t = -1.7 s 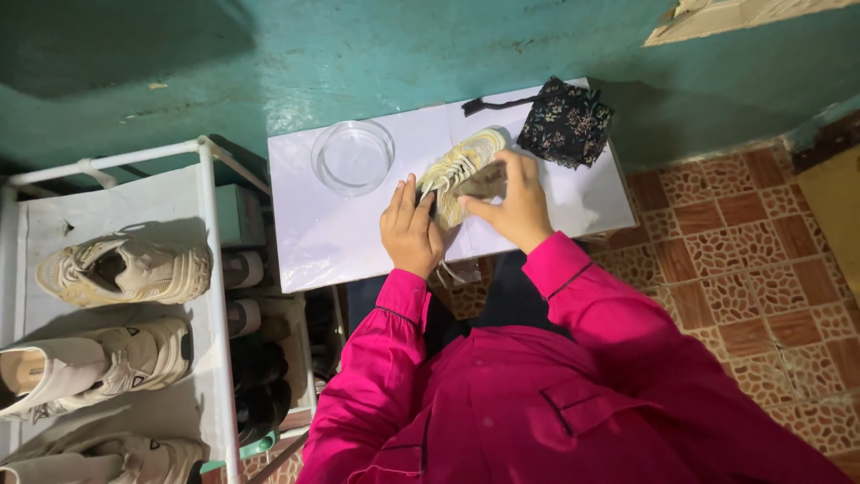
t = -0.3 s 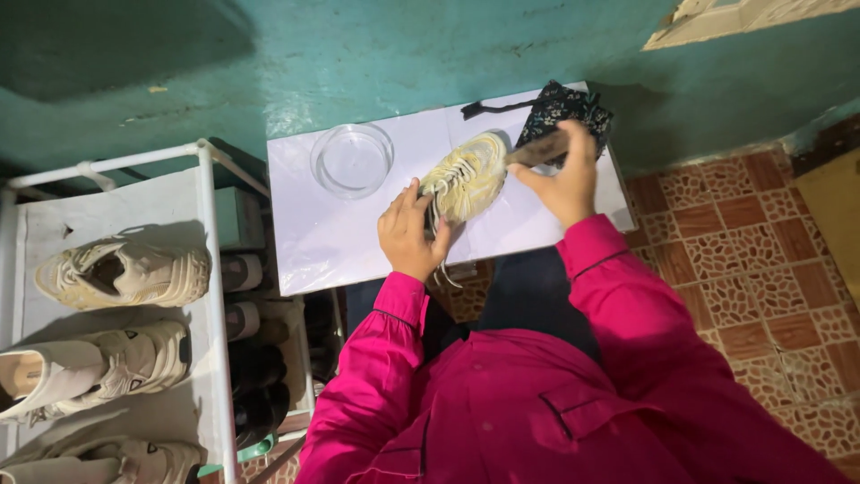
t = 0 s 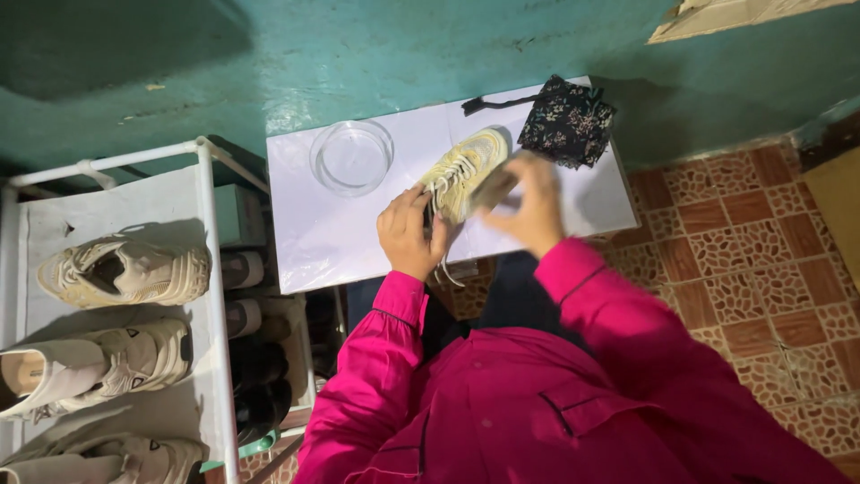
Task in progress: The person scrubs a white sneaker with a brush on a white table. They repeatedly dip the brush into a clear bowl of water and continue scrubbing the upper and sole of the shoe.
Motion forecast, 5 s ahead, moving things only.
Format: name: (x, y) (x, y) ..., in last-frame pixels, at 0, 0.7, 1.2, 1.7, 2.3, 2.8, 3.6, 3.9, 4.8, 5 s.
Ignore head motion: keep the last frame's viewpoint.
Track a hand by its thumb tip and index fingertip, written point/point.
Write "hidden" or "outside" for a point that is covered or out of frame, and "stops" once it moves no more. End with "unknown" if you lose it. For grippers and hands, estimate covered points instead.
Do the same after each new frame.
cream-white lace-up sneaker: (456, 180) (451, 180) (439, 197) (446, 183) (460, 193) (464, 192) (476, 194) stops
brown scrubbing brush: (493, 188) (484, 196) (471, 212) (499, 179) (559, 133) (547, 136) (547, 173) (544, 174) (515, 191) (540, 169)
left hand: (441, 212)/(432, 196) (429, 204)/(411, 182) (357, 232)/(358, 220) (432, 219)/(422, 232) (413, 198)/(416, 214) (416, 194)/(413, 213) (436, 214)/(434, 230) stops
right hand: (481, 212)/(506, 169) (473, 216)/(494, 175) (459, 242)/(481, 193) (497, 187)/(514, 167) (537, 155)/(590, 105) (525, 161)/(569, 108) (535, 199)/(569, 154) (531, 200)/(561, 154) (501, 217)/(531, 164) (523, 191)/(558, 147)

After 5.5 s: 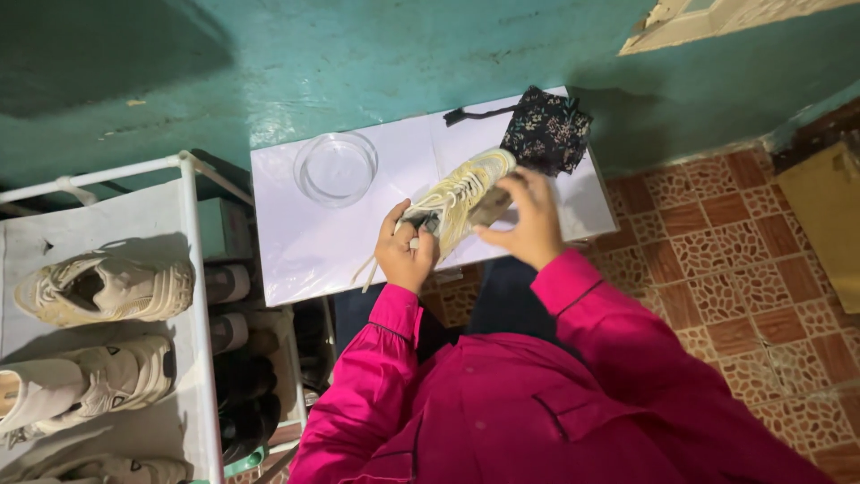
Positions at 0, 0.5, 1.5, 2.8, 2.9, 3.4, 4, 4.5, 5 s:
brown scrubbing brush: (490, 204) (519, 175) (507, 190) (483, 194) (483, 197) (496, 191) (484, 201) (489, 195) (491, 191)
left hand: (422, 227)/(417, 241) (422, 226)/(417, 241) (446, 232)/(432, 225) (450, 257)/(447, 220) (450, 258)/(447, 220) (451, 256)/(446, 225) stops
right hand: (481, 232)/(500, 184) (504, 198)/(533, 155) (493, 213)/(523, 175) (471, 218)/(498, 174) (467, 223)/(495, 173) (479, 214)/(508, 167) (467, 226)/(492, 171) (473, 223)/(501, 169) (478, 218)/(504, 165)

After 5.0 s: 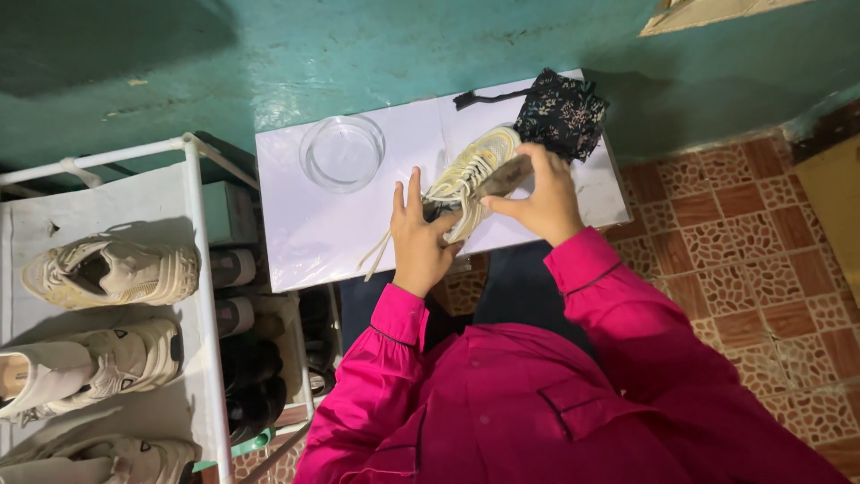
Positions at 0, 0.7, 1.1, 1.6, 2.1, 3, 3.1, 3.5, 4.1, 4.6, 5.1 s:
brown scrubbing brush: (504, 177) (522, 163) (511, 172) (512, 168) (552, 133) (525, 158) (502, 183) (505, 174) (495, 192) (504, 185) (512, 167)
left hand: (459, 243)/(461, 214) (458, 246)/(460, 214) (459, 246)/(461, 214) (459, 245)/(461, 214) (459, 246)/(460, 214) (460, 244)/(461, 213) (461, 244)/(462, 213) (462, 244)/(462, 213) (461, 242)/(458, 210) (463, 247)/(431, 210) (463, 237)/(428, 208)
right hand: (490, 205)/(518, 150) (502, 186)/(541, 136) (497, 192)/(522, 146) (495, 188)/(523, 142) (534, 154)/(570, 108) (509, 180)/(536, 132) (483, 211)/(506, 157) (486, 199)/(510, 148) (481, 217)/(500, 166) (487, 208)/(512, 160) (497, 188)/(526, 143)

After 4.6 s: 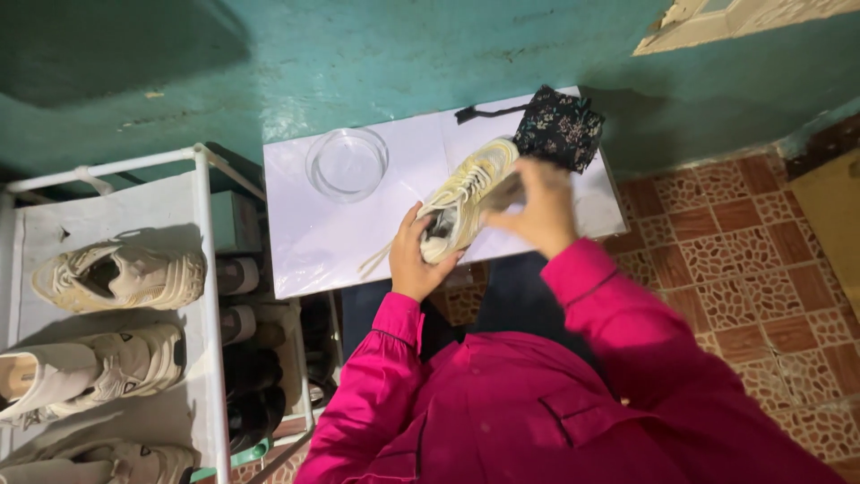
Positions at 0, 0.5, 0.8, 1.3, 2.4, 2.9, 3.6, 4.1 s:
brown scrubbing brush: (501, 194) (510, 176) (524, 171) (470, 215) (484, 190) (484, 195) (490, 186) (487, 193)
right hand: (485, 216)/(509, 169) (494, 197)/(523, 153) (509, 194)/(538, 148) (461, 246)/(475, 192) (464, 209)/(494, 161) (458, 213)/(485, 166) (473, 206)/(501, 156) (463, 211)/(488, 160)

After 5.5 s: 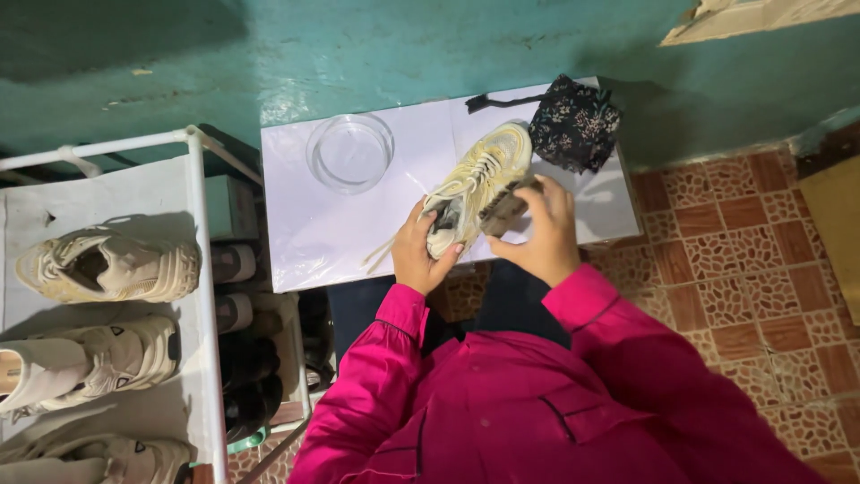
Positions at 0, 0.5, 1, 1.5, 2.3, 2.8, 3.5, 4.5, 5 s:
cream-white lace-up sneaker: (474, 186) (476, 190) (468, 187) (462, 184) (464, 183) (463, 181) stops
brown scrubbing brush: (508, 208) (522, 199) (536, 169) (537, 155) (547, 160) (548, 162) (555, 124) (529, 172) (525, 168)
left hand: (461, 246)/(435, 212) (443, 230)/(417, 208) (431, 216)/(408, 193) (424, 206)/(404, 187) (423, 203)/(404, 182) stops
right hand: (493, 240)/(518, 192) (505, 233)/(537, 183) (519, 198)/(556, 145) (519, 181)/(554, 137) (536, 186)/(572, 133) (537, 194)/(567, 141) (547, 148)/(573, 100) (510, 205)/(544, 165) (504, 203)/(533, 161)

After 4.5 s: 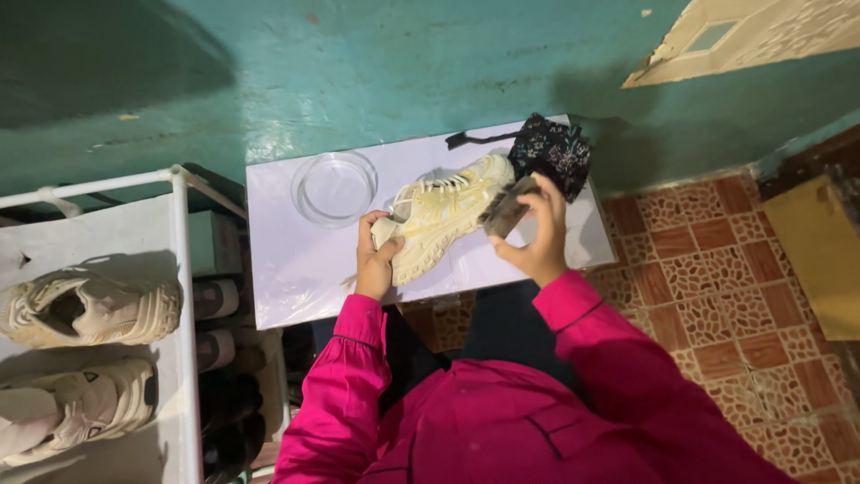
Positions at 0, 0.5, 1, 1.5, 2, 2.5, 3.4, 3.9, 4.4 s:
brown scrubbing brush: (508, 207) (504, 204) (528, 155) (531, 158) (536, 164) (520, 184) (511, 204) (524, 193) (546, 173)
right hand: (492, 238)/(522, 200) (486, 237)/(511, 197) (510, 165)/(531, 140) (514, 173)/(543, 135) (521, 184)/(551, 143) (502, 213)/(536, 171) (486, 235)/(517, 201) (501, 220)/(538, 186) (524, 194)/(570, 158)

